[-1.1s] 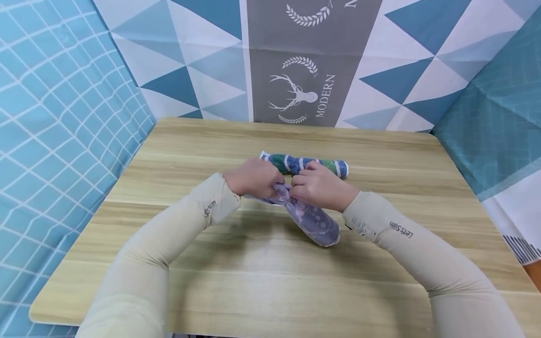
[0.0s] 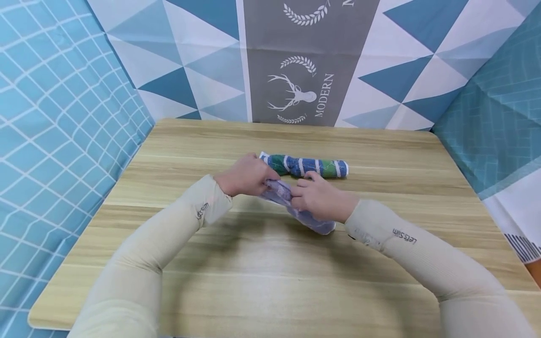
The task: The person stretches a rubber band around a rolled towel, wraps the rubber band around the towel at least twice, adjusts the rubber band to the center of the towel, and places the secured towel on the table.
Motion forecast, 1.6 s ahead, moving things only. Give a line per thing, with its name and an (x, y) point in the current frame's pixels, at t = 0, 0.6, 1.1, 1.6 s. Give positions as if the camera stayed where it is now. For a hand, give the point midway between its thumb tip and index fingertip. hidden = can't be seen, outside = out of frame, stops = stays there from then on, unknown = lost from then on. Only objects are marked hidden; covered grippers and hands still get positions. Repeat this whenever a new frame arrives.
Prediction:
rolled purple patterned towel: (292, 199) (299, 172) (297, 167) hidden
thin rubber band: (286, 192) (302, 173) (299, 169) hidden
left hand: (266, 186) (268, 162) (254, 153) unknown
right hand: (295, 205) (312, 172) (324, 177) unknown

